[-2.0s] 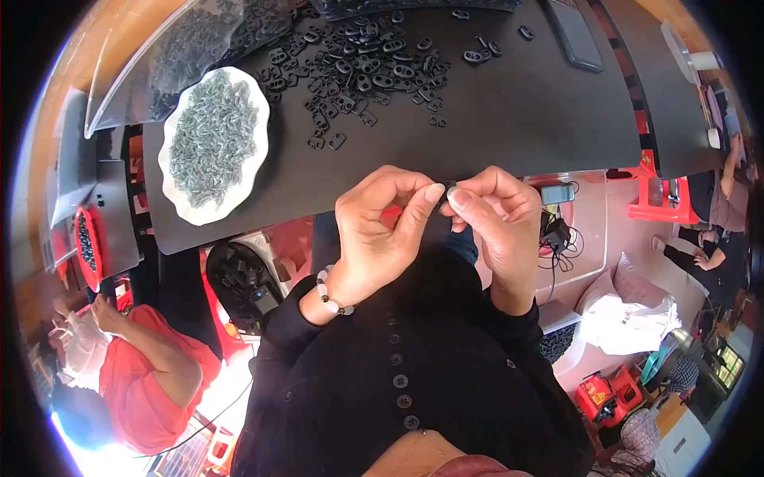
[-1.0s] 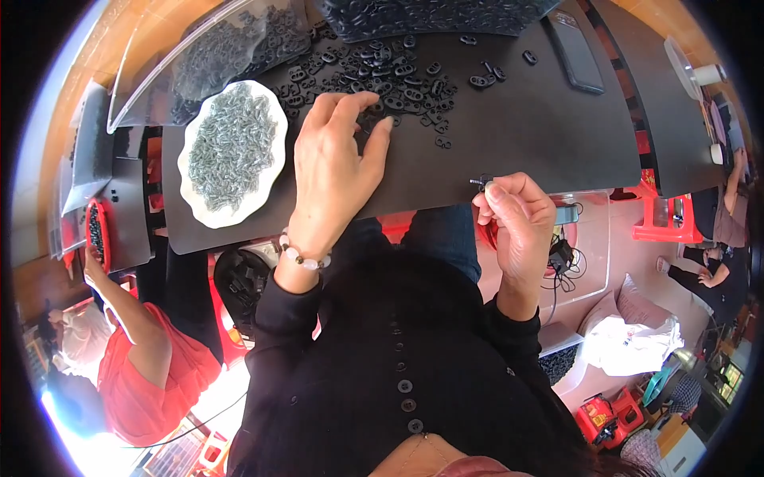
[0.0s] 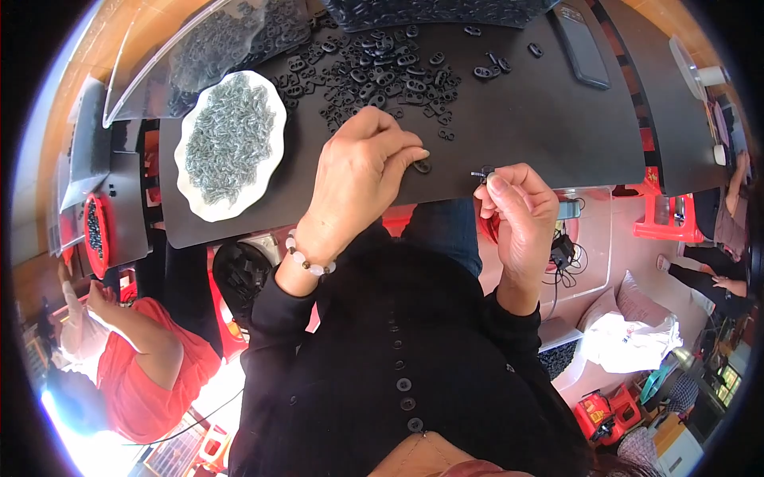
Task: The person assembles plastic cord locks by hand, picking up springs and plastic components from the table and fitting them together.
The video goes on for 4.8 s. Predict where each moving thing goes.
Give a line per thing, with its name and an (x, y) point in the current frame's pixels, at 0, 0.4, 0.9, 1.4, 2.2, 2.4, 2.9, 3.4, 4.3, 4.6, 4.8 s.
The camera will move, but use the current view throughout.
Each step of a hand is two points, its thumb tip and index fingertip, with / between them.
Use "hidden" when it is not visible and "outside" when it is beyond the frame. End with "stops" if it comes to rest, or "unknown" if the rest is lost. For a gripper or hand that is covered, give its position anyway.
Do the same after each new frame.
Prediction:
black cord lock plunger: (487, 174) (486, 173) (473, 182) (465, 189) (464, 210) (468, 216) (463, 221) (462, 228) (464, 252) (462, 255) (458, 257)
small metal spring: (476, 174) (475, 174) (462, 182) (453, 190) hidden hidden hidden hidden hidden hidden hidden
black oval cord lock housing: (421, 166) (421, 166) (429, 178) (438, 189) (451, 211) (455, 217) (453, 219) (451, 227) (453, 250) (451, 255) (448, 256)
left hand: (415, 151)/(412, 143) (422, 183)/(406, 146) (427, 194)/(426, 165) (433, 203)/(437, 175) (447, 229)/(449, 197) (451, 233)/(455, 201) (451, 238)/(454, 206) (448, 243)/(448, 216) (441, 260)/(455, 230) (446, 268)/(456, 238) (437, 264)/(452, 237)
right hand: (493, 176)/(489, 181) (495, 177)/(491, 181) (483, 188)/(480, 188) (471, 192)/(471, 195) (469, 219)/(470, 217) (478, 218)/(477, 218) (470, 222)/(473, 230) (473, 228)/(470, 231) (474, 255)/(444, 243) (469, 260)/(446, 254) (462, 258)/(442, 249)

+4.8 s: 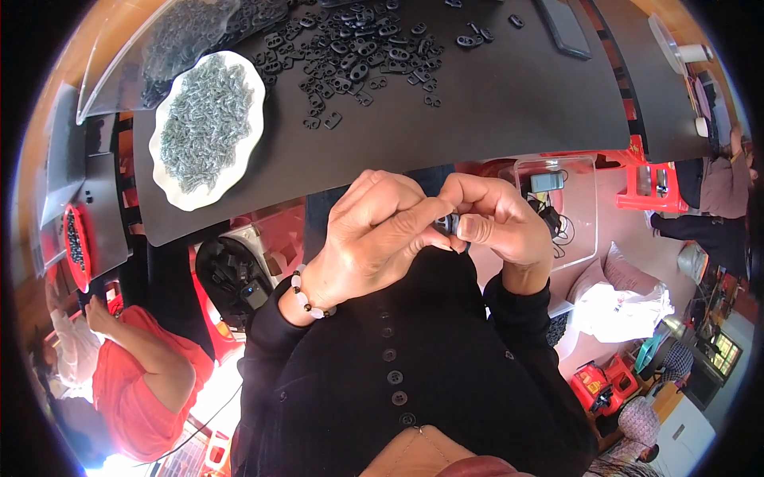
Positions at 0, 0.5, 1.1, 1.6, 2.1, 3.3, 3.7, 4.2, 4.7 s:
black cord lock plunger: (455, 224) (442, 202) (424, 173) hidden hidden hidden hidden hidden hidden
black oval cord lock housing: (444, 224) (449, 252) (415, 179) (182, 71) hidden hidden hidden hidden hidden
left hand: (432, 235)/(447, 202) (435, 258)/(456, 231) (414, 199)/(409, 160) (197, 88)/(169, 62) outside/(173, 15) (332, 169)/(328, 169) (340, 167)/(334, 164) (337, 153)/(336, 144) (291, 165)/(286, 153)
right hand: (460, 224)/(437, 217) (461, 249)/(448, 246) (452, 171)/(403, 178) (430, 182)/(401, 190) (427, 209)/(400, 210) (374, 119)/(371, 106) (381, 78)/(372, 59) (388, 107)/(379, 91) (377, 99)/(372, 88)

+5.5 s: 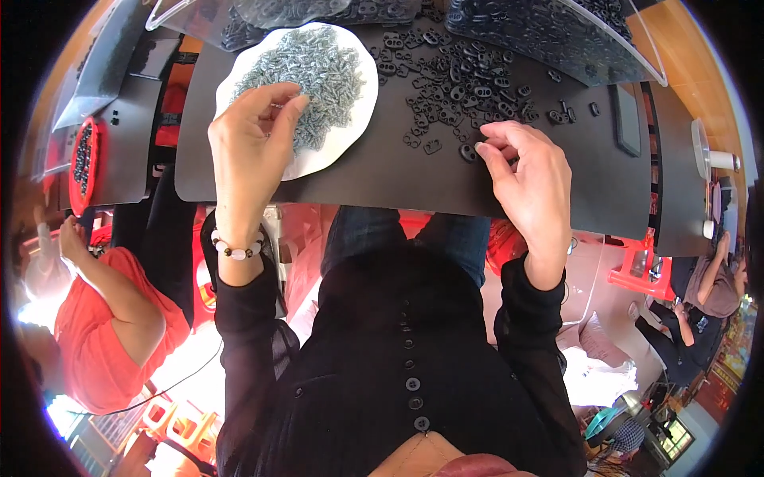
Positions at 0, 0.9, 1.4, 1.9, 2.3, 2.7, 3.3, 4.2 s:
black cord lock plunger: hidden hidden hidden (489, 181) (495, 203) (491, 207) (486, 204) (481, 207)
small metal spring: hidden hidden hidden (473, 183) (486, 200) (483, 206) (477, 204) hidden
left hand: (297, 102)/(295, 90) (282, 81)/(278, 75) (344, 116)/(342, 111) (468, 186)/(466, 181) (478, 201)/(480, 195) (475, 202)/(474, 197) (470, 201)/(469, 198) (466, 200)/(464, 198)
right hand: (487, 146)/(489, 134) (468, 129)/(475, 125) (473, 124)/(479, 115) (499, 181)/(497, 163) (505, 202)/(509, 191) (499, 205)/(504, 201) (492, 206)/(497, 203) (489, 205)/(492, 205)

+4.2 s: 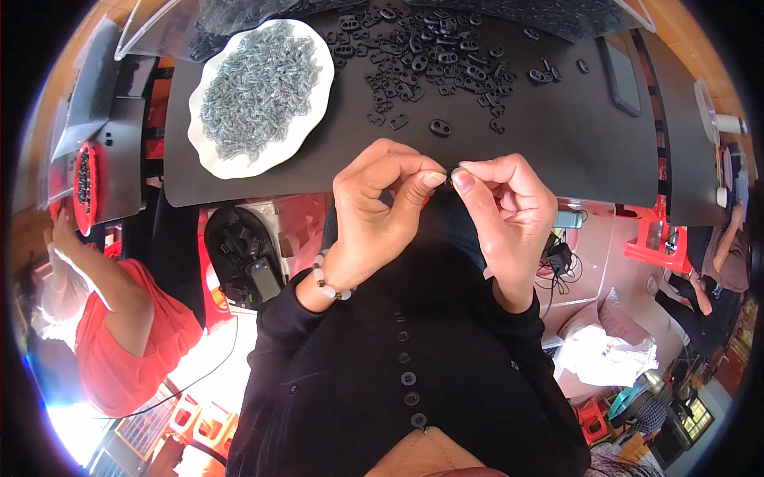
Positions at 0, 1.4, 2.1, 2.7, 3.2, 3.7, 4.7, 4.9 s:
black oval cord lock housing: (441, 128) (441, 128) (442, 141) (446, 165) (445, 165) (445, 165) (448, 192) (442, 193)
black cord lock plunger: (454, 178) (473, 174) (490, 167) (469, 178) (468, 178) (465, 177) (461, 191) (460, 195)
small metal spring: hidden (462, 166) (481, 160) (460, 173) (460, 173) (457, 172) (456, 191) (455, 195)
left hand: (439, 172)/(437, 171) (434, 160)/(423, 140) (434, 134)/(441, 135) (435, 151)/(448, 145) unknown
right hand: (462, 175)/(467, 175) (478, 174)/(482, 168) (502, 163)/(505, 157) (478, 176)/(487, 174) (478, 176)/(487, 175) (474, 178)/(483, 174) (468, 186)/(475, 184) (468, 193)/(475, 188)

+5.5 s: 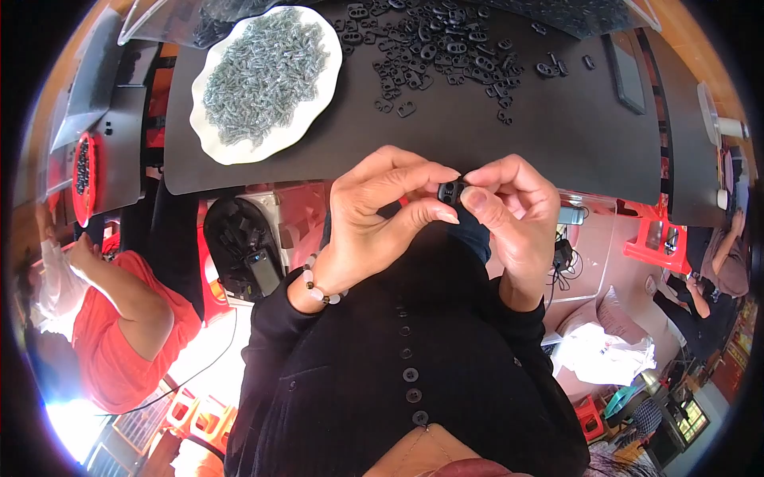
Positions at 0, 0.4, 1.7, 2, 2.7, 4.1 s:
black oval cord lock housing: (449, 192) (458, 220) (455, 241) (449, 204) hidden hidden
black cord lock plunger: (461, 188) (469, 221) hidden (459, 201) hidden hidden
left hand: (451, 213)/(452, 176) (458, 249)/(460, 198) (459, 259)/(473, 218) (450, 228)/(456, 179) outside (275, 98)/(272, 92)
right hand: (468, 195)/(474, 177) (476, 222)/(438, 204) (471, 244)/(441, 227) (477, 210)/(436, 190) (548, 476)/outside (483, 76)/(488, 57)

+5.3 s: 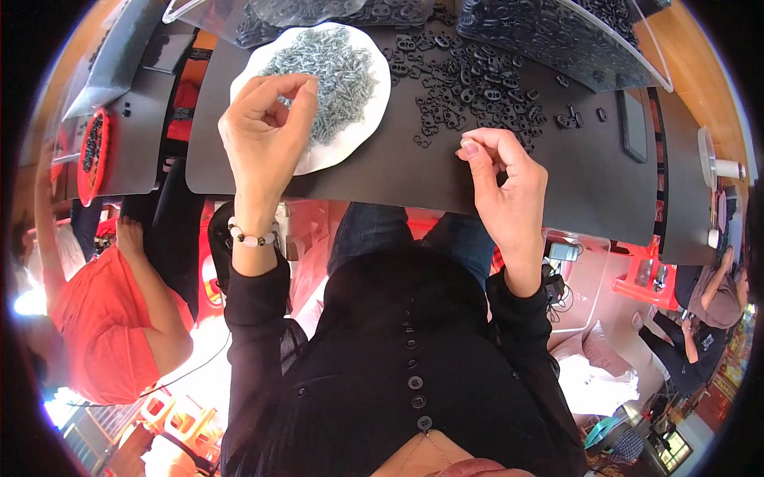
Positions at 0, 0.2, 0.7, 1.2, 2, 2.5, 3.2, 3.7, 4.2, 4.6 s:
black cord lock plunger: (463, 144) (459, 144) (460, 182) (465, 191) (460, 196) (457, 201) (460, 196) (457, 199) (460, 201) (457, 205)
small metal spring: hidden hidden (451, 174) (458, 183) (449, 189) (450, 190) (451, 190) (453, 191) (454, 193) hidden
left hand: (311, 88)/(309, 82) (310, 90)/(314, 86) (438, 178)/(448, 167) (447, 188)/(453, 175) (440, 192)/(449, 187) (441, 197)/(445, 188) (442, 189)/(451, 189) (445, 196)/(452, 191) (432, 184)/(451, 192) (444, 195)/(451, 198)
right hand: (468, 144)/(471, 140) (464, 145)/(462, 137) (469, 186)/(469, 162) (473, 193)/(476, 179) (467, 200)/(469, 190) (465, 201)/(466, 193) (470, 197)/(468, 192) (466, 202)/(465, 194) (470, 204)/(469, 197) (468, 210)/(467, 203)

